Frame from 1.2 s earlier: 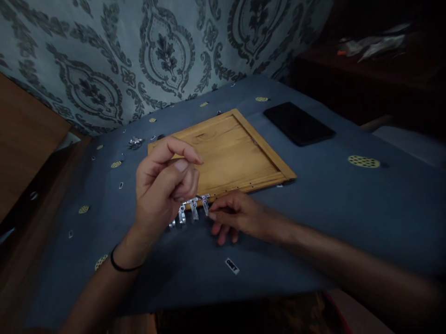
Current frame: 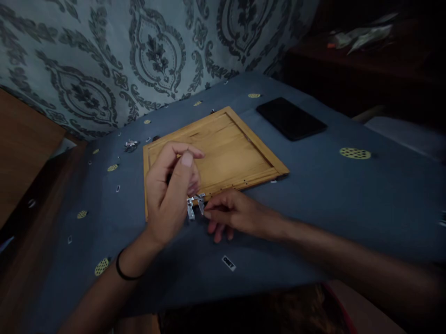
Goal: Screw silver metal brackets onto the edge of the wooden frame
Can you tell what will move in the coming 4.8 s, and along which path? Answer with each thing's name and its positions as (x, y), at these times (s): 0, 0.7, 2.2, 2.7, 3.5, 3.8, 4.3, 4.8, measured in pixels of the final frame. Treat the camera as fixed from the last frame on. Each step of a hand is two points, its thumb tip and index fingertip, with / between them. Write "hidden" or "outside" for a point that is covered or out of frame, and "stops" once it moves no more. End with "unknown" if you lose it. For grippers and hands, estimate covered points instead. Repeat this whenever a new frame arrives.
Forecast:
yellow and black screwdriver: hidden (203, 187) hidden hidden hidden (195, 189) (197, 190) (187, 191)
left hand: (194, 148)/(203, 159) (232, 145)/(224, 168) (179, 151)/(200, 169) (189, 155)/(207, 170) (205, 138)/(216, 161) (195, 129)/(206, 154) (190, 127)/(201, 154) (166, 124)/(183, 154)

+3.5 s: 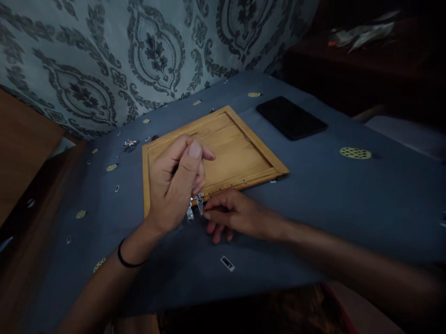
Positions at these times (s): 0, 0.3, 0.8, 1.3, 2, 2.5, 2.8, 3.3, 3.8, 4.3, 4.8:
yellow and black screwdriver: hidden (193, 189) (195, 190) (185, 192) (187, 198) (188, 198) (188, 197) (189, 197) (189, 196) (191, 195) (188, 190)
left hand: (203, 138)/(214, 161) (193, 129)/(204, 154) (187, 126)/(199, 153) (163, 124)/(180, 154) (178, 144)/(191, 168) (193, 149)/(205, 159) (196, 160)/(206, 161) (192, 159)/(195, 161) (191, 160)/(195, 163) (192, 159)/(200, 161) (186, 145)/(187, 154)

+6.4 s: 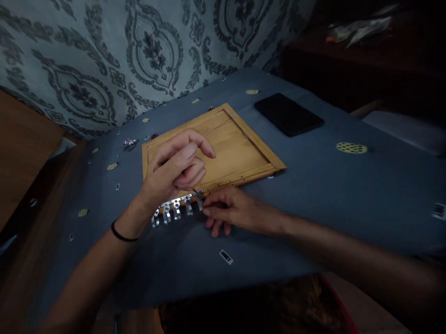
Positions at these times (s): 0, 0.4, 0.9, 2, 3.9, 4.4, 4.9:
yellow and black screwdriver: (192, 189) (192, 185) (192, 186) (166, 204) hidden outside outside
left hand: (205, 139)/(209, 160) (199, 134)/(201, 146) (196, 135)/(195, 142) (161, 152)/(168, 155) unknown
right hand: (199, 212)/(204, 216) (199, 212)/(204, 217) (199, 211)/(206, 217) (192, 216)/(205, 219) outside/(185, 316) unknown

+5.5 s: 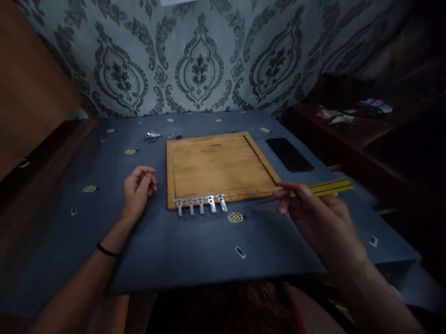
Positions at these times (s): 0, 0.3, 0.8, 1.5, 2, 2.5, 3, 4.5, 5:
yellow and black screwdriver: (314, 190) (267, 153) (259, 162) (255, 163) (252, 164) (252, 166) (254, 165) (259, 167) (259, 167)
left hand: (153, 174)/(154, 172) (155, 175)/(156, 173) (153, 171)/(154, 170) (153, 170)/(154, 169) (156, 171)/(155, 170) (155, 170)/(155, 170) (155, 170)/(155, 171) (228, 209)/(227, 181) (228, 211)/(226, 182)
right hand: (295, 185)/(280, 187) (267, 137)/(251, 152) (257, 147)/(244, 158) (253, 150)/(248, 152) (249, 154)/(243, 155) (248, 155)/(242, 156) (252, 153)/(245, 155) (253, 159)/(247, 157) (254, 159)/(247, 157)

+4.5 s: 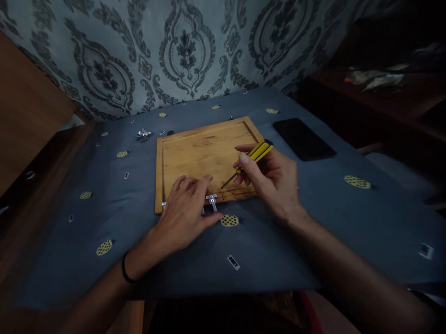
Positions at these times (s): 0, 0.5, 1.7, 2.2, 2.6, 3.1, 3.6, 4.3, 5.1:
yellow and black screwdriver: (247, 162) (246, 164) (221, 180) (206, 187) (193, 197) (199, 186) (200, 183) (202, 179) (197, 196)
left hand: (219, 212)/(215, 180) (219, 214)/(214, 182) (220, 212)/(213, 183) (218, 211)/(212, 188) (221, 214)/(212, 194) (219, 214)/(213, 190) (220, 214)/(215, 194) (221, 214)/(212, 190) (222, 214)/(214, 190)
right hand: (237, 154)/(234, 150) (236, 155)/(234, 151) (211, 181)/(205, 171) (202, 149)/(210, 175) (179, 156)/(215, 184) (179, 167)/(187, 190) (169, 172)/(213, 189) (195, 149)/(202, 182) (186, 140)/(219, 180)

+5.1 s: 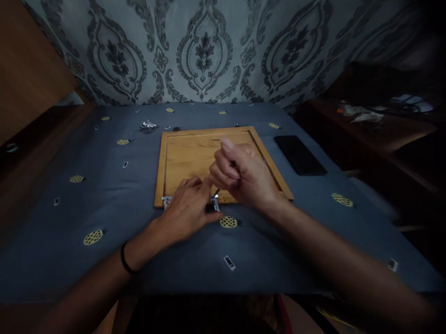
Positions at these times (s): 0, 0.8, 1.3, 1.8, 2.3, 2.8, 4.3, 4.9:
yellow and black screwdriver: (219, 189) (232, 188) (228, 191) (226, 192) (223, 189) (221, 187) stops
right hand: (226, 130)/(239, 177) (263, 120)/(271, 177) (262, 126)/(259, 184) (245, 136)/(248, 185) (216, 170)/(244, 190) (237, 128)/(240, 183) (250, 121)/(253, 176) (222, 174)/(216, 190)

